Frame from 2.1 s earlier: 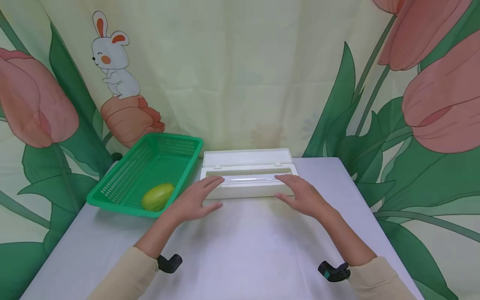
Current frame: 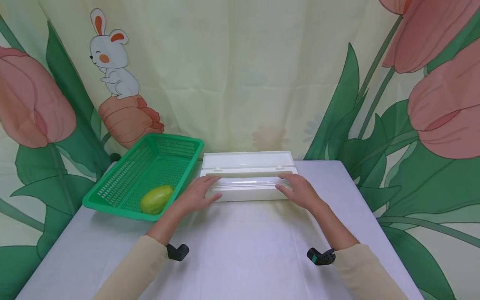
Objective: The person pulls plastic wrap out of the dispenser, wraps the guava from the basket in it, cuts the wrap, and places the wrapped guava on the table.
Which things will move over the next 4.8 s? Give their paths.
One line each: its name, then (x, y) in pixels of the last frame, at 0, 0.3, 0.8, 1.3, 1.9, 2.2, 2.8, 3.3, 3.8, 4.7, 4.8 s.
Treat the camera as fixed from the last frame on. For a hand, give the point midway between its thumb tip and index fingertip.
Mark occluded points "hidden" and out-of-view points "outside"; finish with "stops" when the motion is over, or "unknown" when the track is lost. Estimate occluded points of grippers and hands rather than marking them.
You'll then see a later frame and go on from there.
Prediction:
left hand: (223, 186) (222, 183) (218, 179) (214, 179) (211, 180) (209, 178) (213, 178) (213, 179) (212, 179) stops
right hand: (281, 182) (282, 181) (284, 178) (287, 177) (289, 177) (291, 177) (291, 178) (294, 177) (296, 178) (299, 178) (300, 178)

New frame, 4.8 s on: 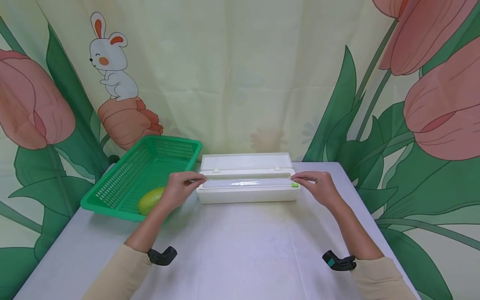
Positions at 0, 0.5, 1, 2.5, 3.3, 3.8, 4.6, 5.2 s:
left hand: (207, 181) (206, 181) (205, 180) (201, 181) (198, 181) (195, 181) (192, 182) (190, 183)
right hand: (297, 179) (299, 178) (302, 177) (309, 178) (312, 178) (314, 180) (318, 181) (321, 182)

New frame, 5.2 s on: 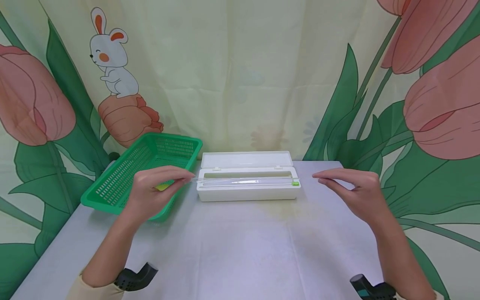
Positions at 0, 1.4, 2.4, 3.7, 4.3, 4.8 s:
clear plastic wrap: (251, 179) (252, 182) (253, 186) (252, 188) (251, 190) (250, 193)
left hand: (191, 181) (182, 185) (172, 190) (180, 188) (187, 188) (193, 192)
right hand: (321, 180) (336, 187) (348, 196) (337, 188) (324, 188) (317, 192)

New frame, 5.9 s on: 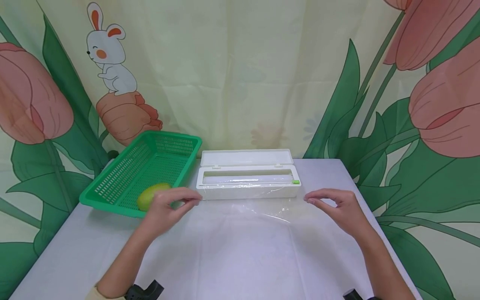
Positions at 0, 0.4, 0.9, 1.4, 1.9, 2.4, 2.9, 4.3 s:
clear plastic wrap: (251, 203) (252, 209) (252, 219) (252, 232) (253, 238) stops
left hand: (201, 202) (204, 210) (206, 222) (208, 230) (219, 218) (223, 222) (218, 227) (212, 232)
right hand: (312, 201) (310, 209) (307, 217) (299, 232) (296, 221) (293, 217) (292, 219) (292, 239)

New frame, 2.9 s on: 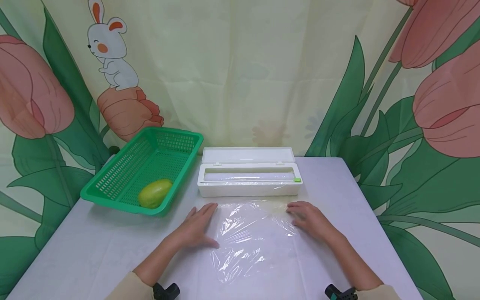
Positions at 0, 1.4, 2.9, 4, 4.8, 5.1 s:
left hand: (219, 225) (212, 229) (219, 211) (248, 255) (272, 246) (280, 250)
right hand: (293, 217) (292, 237) (290, 195) (290, 211) (289, 209) (286, 209)

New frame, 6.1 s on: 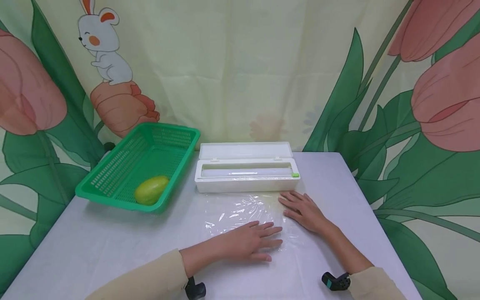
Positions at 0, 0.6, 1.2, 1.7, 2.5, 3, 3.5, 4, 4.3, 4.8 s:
left hand: (279, 254) (280, 248) (291, 261) unknown

